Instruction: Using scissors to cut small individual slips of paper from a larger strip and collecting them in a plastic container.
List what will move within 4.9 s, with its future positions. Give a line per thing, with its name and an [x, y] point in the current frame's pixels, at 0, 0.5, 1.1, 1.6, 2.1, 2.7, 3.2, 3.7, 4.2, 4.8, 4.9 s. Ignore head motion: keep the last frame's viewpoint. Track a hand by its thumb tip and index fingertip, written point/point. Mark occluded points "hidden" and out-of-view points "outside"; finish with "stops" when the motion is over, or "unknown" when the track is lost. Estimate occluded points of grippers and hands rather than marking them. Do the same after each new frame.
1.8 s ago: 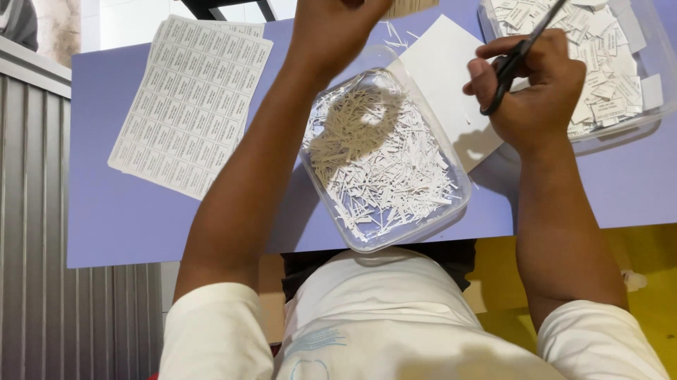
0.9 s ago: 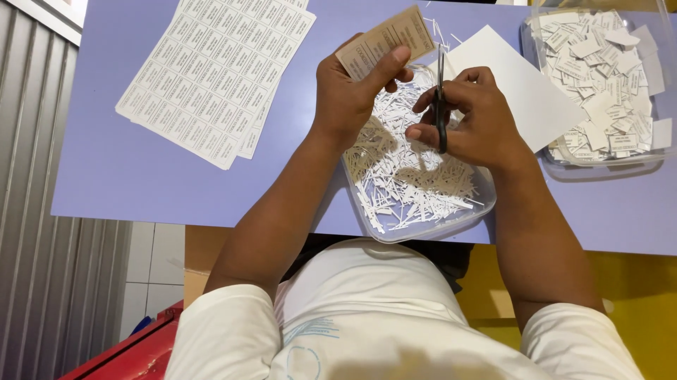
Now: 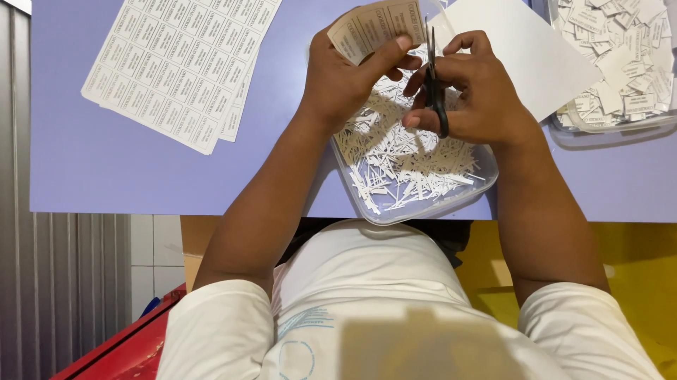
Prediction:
printed label strip: [378, 30] [379, 31] [382, 32] [382, 32] [387, 35] [392, 41] [396, 46] [392, 40] [393, 45] stops
left hand: [410, 42]/[405, 31] [414, 43]/[406, 38] [415, 45]/[406, 28] [416, 45]/[404, 25] [420, 52]/[407, 31] [425, 58]/[412, 30] [427, 63]/[411, 31] [423, 58]/[408, 25] [424, 61]/[409, 29] [420, 49]/[418, 44] [420, 49]/[418, 43]
right hand: [407, 128]/[412, 96] [405, 129]/[410, 100] [405, 130]/[411, 100] [408, 126]/[414, 99] [410, 124]/[416, 89] [410, 121]/[422, 89] [409, 115]/[425, 89] [412, 123]/[418, 90] [410, 121]/[420, 91] [411, 124]/[424, 96] [411, 123]/[428, 97]

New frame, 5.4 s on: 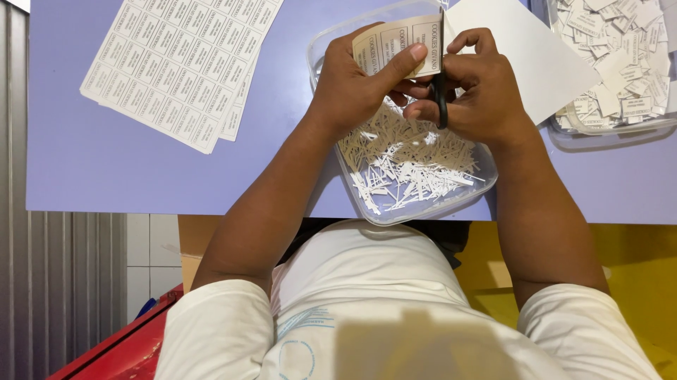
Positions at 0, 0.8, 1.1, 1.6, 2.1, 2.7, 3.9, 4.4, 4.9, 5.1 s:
black-handled scissors: [441, 68] [445, 59] [482, 51] [495, 47] [506, 41] [478, 49] [472, 53] [499, 41] [506, 42] [477, 47]
printed label strip: [398, 47] [389, 29] [414, 53] [427, 46] [447, 64] [426, 34] [425, 34] [426, 23] [438, 33] [414, 17]
left hand: [423, 53]/[420, 48] [397, 25]/[409, 28] [417, 47]/[425, 50] [414, 44]/[407, 42] [437, 84]/[429, 83] [411, 35]/[410, 45] [406, 32]/[404, 32] [410, 37]/[401, 39] [430, 58]/[426, 42] [418, 45]/[411, 21]
right hand: [410, 116]/[440, 99] [411, 107]/[421, 81] [432, 70]/[449, 59] [446, 64]/[461, 61] [464, 49]/[477, 46] [430, 72]/[440, 66] [433, 72]/[440, 72] [451, 52]/[470, 48] [459, 52]/[474, 54] [429, 72]/[438, 65]

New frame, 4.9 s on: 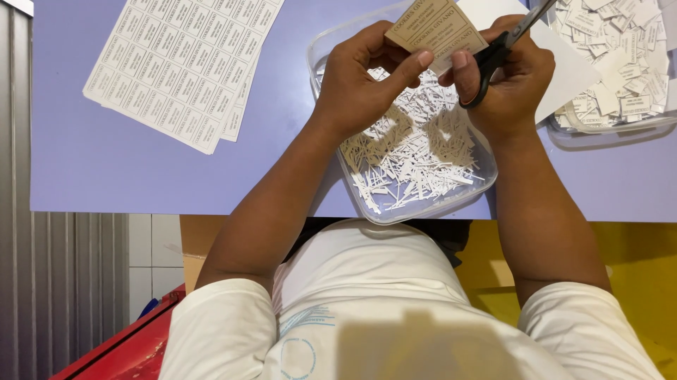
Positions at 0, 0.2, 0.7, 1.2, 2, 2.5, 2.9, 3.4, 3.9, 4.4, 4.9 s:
black-handled scissors: [504, 42] [475, 47] [441, 68] [447, 64] [471, 52] [493, 50] [503, 45] [439, 67] [432, 73] stops
printed label strip: [436, 34] [412, 18] [386, 12] [401, 23] [434, 23] [448, 36] [451, 44] [400, 21] [403, 19] [405, 20] [408, 25]
left hand: [429, 58]/[425, 43] [417, 45]/[409, 22] [402, 30]/[399, 9] [420, 43]/[420, 30] [422, 48]/[428, 38] [434, 61]/[439, 52] [436, 68]/[430, 68] [406, 34]/[405, 17] [405, 30]/[404, 14] [408, 36]/[408, 18] [411, 39]/[411, 21]
right hand: [458, 52]/[473, 54] [428, 72]/[437, 65] [407, 114]/[414, 86] [409, 110]/[422, 85] [424, 87]/[433, 63] [443, 62]/[456, 49] [450, 61]/[465, 51] [405, 116]/[414, 88] [405, 125]/[409, 95] [405, 126]/[410, 97] [405, 125]/[415, 97]

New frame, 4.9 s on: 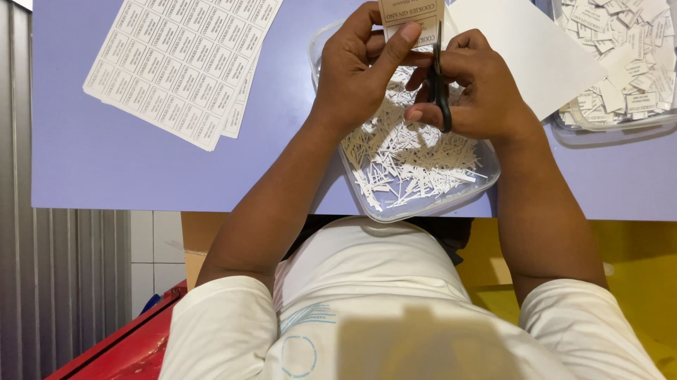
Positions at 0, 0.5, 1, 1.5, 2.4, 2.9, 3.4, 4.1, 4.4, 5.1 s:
printed label strip: [411, 19] [410, 19] [409, 18] [409, 16] [409, 19] [409, 19] [407, 19] [413, 26] [412, 26] [415, 34]
left hand: [414, 33]/[414, 16] [412, 33]/[413, 13] [411, 33]/[412, 12] [411, 32]/[411, 14] [411, 32]/[413, 12] [411, 32]/[411, 13] [410, 33]/[411, 16] [416, 36]/[415, 34] [416, 36]/[414, 37] [421, 44]/[422, 37]
right hand: [407, 121]/[418, 93] [408, 121]/[418, 92] [406, 119]/[414, 85] [406, 118]/[411, 86] [405, 119]/[411, 81] [406, 116]/[417, 93] [406, 112]/[420, 92] [410, 116]/[431, 97] [409, 112]/[429, 95] [415, 118]/[438, 99]

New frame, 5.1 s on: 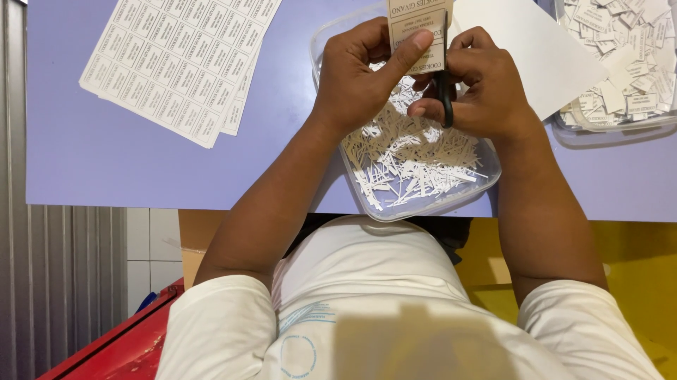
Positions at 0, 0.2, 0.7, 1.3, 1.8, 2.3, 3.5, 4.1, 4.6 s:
black-handled scissors: [445, 65] [445, 66] [442, 62] [449, 65] [446, 64] [448, 62] [451, 63] [456, 60] [457, 55]
printed label strip: [418, 32] [417, 32] [413, 33] [421, 39] [417, 41] [422, 44] [424, 49] [429, 55] [425, 47]
left hand: [424, 42]/[425, 34] [424, 42]/[424, 35] [417, 36]/[418, 35] [423, 43]/[425, 43] [418, 37]/[416, 46] [423, 41]/[410, 62] [426, 50]/[399, 73] [431, 59]/[406, 79] [426, 46]/[411, 67]
right hand: [416, 117]/[440, 97] [414, 114]/[445, 96] [411, 114]/[442, 98] [415, 113]/[423, 87] [412, 112]/[425, 87] [412, 108]/[430, 90] [414, 109]/[438, 90] [416, 108]/[420, 58] [417, 102]/[434, 76]

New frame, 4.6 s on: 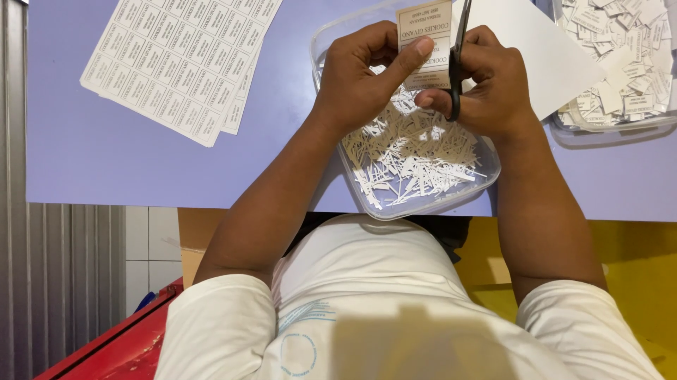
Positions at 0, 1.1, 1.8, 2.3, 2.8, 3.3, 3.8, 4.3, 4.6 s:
black-handled scissors: [457, 55] [476, 57] [522, 42] [495, 42] [506, 40] [457, 48] [453, 53] [448, 60] [440, 70]
printed label strip: [425, 46] [415, 40] [434, 60] [437, 44] [443, 48] outside [418, 6] [414, 8] [413, 8]
left hand: [427, 46]/[411, 66] [424, 46]/[415, 17] [431, 64]/[421, 66] [434, 53]/[425, 52] [438, 56]/[433, 60] [419, 9]/outside [413, 8]/[415, 20] [417, 11]/[416, 1] [419, 14]/[416, 2]
right hand: [418, 101]/[434, 76] [434, 74]/[449, 73] [473, 45]/[472, 52] [447, 55]/[468, 59] [456, 53]/[467, 52] [417, 81]/[427, 65] [415, 95]/[422, 73] [416, 111]/[421, 84] [412, 122]/[416, 91]

